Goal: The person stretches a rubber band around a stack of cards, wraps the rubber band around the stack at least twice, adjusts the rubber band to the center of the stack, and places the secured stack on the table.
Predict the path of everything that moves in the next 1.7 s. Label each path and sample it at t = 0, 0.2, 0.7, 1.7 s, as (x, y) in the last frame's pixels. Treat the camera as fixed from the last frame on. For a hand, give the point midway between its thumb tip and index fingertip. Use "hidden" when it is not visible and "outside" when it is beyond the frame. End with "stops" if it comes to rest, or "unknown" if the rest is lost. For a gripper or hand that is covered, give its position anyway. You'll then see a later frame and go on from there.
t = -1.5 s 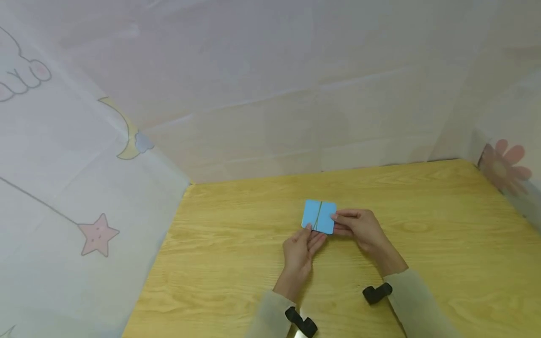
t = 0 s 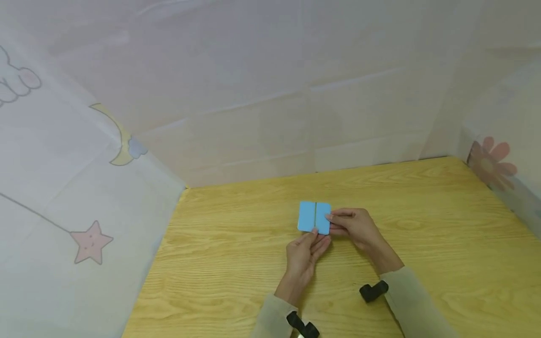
left hand: (326, 232) (325, 231) (314, 225) (307, 224)

